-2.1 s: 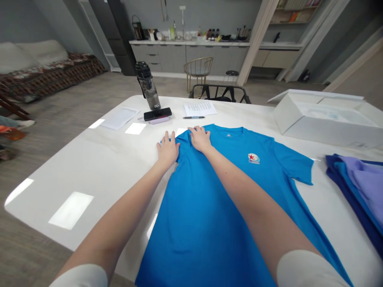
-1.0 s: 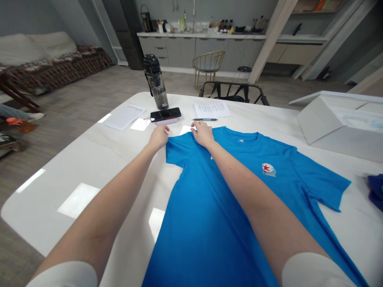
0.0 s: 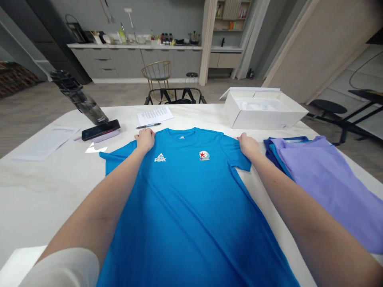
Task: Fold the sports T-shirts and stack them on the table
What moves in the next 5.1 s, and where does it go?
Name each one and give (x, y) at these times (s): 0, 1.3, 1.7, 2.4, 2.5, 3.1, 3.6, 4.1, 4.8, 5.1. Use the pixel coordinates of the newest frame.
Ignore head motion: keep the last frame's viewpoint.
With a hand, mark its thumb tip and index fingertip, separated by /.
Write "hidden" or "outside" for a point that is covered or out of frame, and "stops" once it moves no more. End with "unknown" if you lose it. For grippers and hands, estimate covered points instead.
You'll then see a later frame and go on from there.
bright blue sports T-shirt: (184, 201) (183, 188) (187, 209) (187, 209) (187, 209) (187, 209) (187, 209) (187, 209) (191, 193) (191, 195)
left hand: (154, 133)/(154, 135) (161, 124)/(163, 124) (167, 146)/(166, 137) (138, 153)/(131, 145) (151, 155)/(147, 145) (173, 202)/(171, 181) (193, 254)/(192, 219) (196, 179)/(197, 169) (216, 131)/(218, 128) (215, 130)/(216, 130)
right hand: (238, 138)/(242, 138) (199, 124)/(200, 123) (194, 142)/(197, 135) (224, 147)/(230, 141) (213, 150)/(218, 142) (207, 187)/(210, 171) (212, 240)/(211, 211) (223, 162)/(222, 157) (243, 140)/(248, 140) (241, 139)/(244, 142)

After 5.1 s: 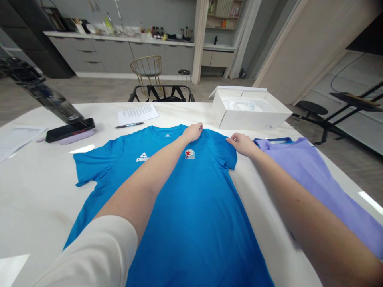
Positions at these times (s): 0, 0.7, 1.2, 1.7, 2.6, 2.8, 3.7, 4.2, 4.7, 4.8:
bright blue sports T-shirt: (174, 199) (148, 218) (153, 213) (154, 209) (147, 221) (141, 226) (133, 234) (132, 234) (142, 219) (143, 218)
left hand: (201, 130)/(203, 130) (165, 140)/(163, 144) (159, 146)/(159, 145) (147, 137)/(147, 132) (180, 226)/(187, 218) (193, 245)/(199, 233) (136, 280)/(148, 272) outside/(159, 286) (138, 210)/(145, 201) (129, 188)/(135, 180)
right hand: (226, 139)/(229, 142) (173, 135)/(170, 132) (178, 131)/(179, 130) (177, 131)/(178, 125) (198, 252)/(197, 235) (223, 280)/(220, 266) outside outside (152, 199)/(153, 196) (145, 179)/(146, 178)

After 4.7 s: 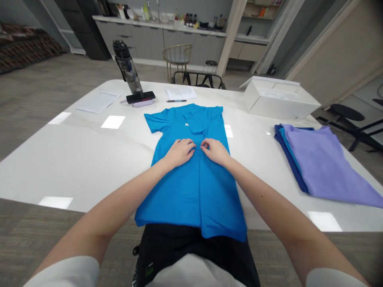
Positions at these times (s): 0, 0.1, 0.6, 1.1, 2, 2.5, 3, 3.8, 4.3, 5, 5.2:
bright blue sports T-shirt: (193, 159) (192, 160) (191, 159) (189, 154) (199, 161) (200, 160) (201, 158) (202, 160) (206, 165) (209, 165) (209, 164)
left hand: (194, 151)/(196, 148) (186, 138)/(188, 136) (154, 115)/(150, 114) (168, 94)/(163, 100) (195, 111)/(195, 111) (195, 111)/(195, 109) (194, 104)/(193, 103) (196, 152)/(193, 150) (184, 167)/(183, 165) (186, 191)/(185, 186) (183, 204)/(185, 200)
right hand: (201, 147)/(201, 147) (196, 136)/(195, 135) (170, 112)/(169, 109) (175, 102)/(174, 102) (211, 117)/(212, 117) (211, 119)/(214, 118) (218, 114)/(220, 114) (200, 150)/(197, 149) (191, 161)/(187, 159) (198, 173)/(196, 172) (208, 174)/(205, 172)

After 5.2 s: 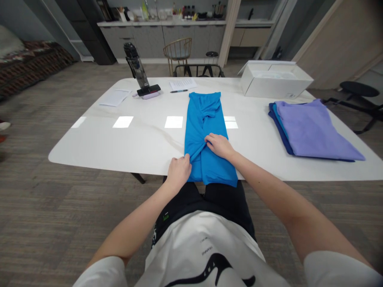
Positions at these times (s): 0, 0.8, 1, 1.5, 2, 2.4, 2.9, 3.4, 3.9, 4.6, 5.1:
bright blue sports T-shirt: (207, 134) (209, 134) (209, 135) (210, 135) (210, 135) (211, 135) (209, 117) (209, 117) (209, 106) (206, 105) (206, 108)
left hand: (188, 163)/(189, 162) (207, 176)/(212, 171) (211, 175)/(211, 174) (209, 172)/(212, 173) (191, 168)/(194, 173) (197, 163)/(197, 167) (200, 123)/(197, 121) (201, 110)/(197, 113) (201, 93)/(202, 94) (193, 88)/(192, 86) (205, 98)/(203, 95)
right hand: (207, 143)/(205, 143) (213, 160)/(207, 161) (215, 161)/(209, 163) (220, 163)/(213, 163) (236, 169)/(233, 170) (233, 166)/(233, 168) (221, 127)/(224, 125) (222, 113)/(224, 118) (224, 96)/(224, 100) (218, 90)/(219, 91) (206, 97)/(206, 94)

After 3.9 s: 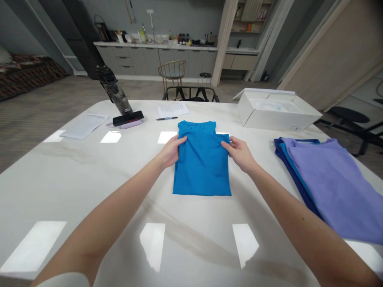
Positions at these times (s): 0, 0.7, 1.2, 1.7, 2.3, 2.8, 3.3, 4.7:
bright blue sports T-shirt: (201, 160) (198, 142) (198, 145) (198, 145) (198, 145) (198, 145) (198, 145) (203, 206)
left hand: (189, 135)/(192, 133) (182, 118)/(182, 115) (197, 129)/(195, 123) (197, 131)/(200, 131) (194, 147)/(196, 141) (200, 158)/(196, 147) (194, 170)/(189, 156) (169, 252)/(169, 254)
right hand: (221, 140)/(221, 141) (213, 120)/(213, 120) (198, 127)/(198, 122) (204, 129)/(206, 124) (206, 145)/(209, 137) (202, 157)/(204, 147) (209, 169)/(215, 157) (247, 258)/(244, 263)

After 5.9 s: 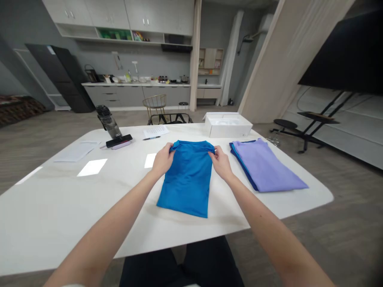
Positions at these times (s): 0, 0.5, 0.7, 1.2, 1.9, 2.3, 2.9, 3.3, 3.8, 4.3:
bright blue sports T-shirt: (189, 175) (330, 160) (319, 179) (294, 151) (268, 164) (268, 164) (263, 166) (221, 168) (115, 185) (55, 193)
stack of folded purple and blue T-shirts: (263, 166) (263, 166) (263, 166) (263, 166) (263, 166) (263, 166) (256, 176) (225, 173) (131, 184) (73, 187)
left hand: (174, 150)/(175, 147) (261, 130)/(257, 126) (268, 142)/(267, 140) (264, 136)/(261, 137) (260, 152)/(258, 149) (265, 163)/(261, 154) (253, 167)/(239, 159) (208, 167)/(201, 156) (102, 184)/(102, 178) (52, 182)/(43, 178)
right hand: (210, 152)/(211, 152) (382, 137)/(381, 131) (354, 145)/(354, 143) (313, 129)/(313, 129) (259, 148)/(255, 145) (275, 158)/(275, 155) (274, 166)/(271, 164) (232, 169)/(231, 164) (135, 186)/(139, 174) (91, 192)/(90, 184)

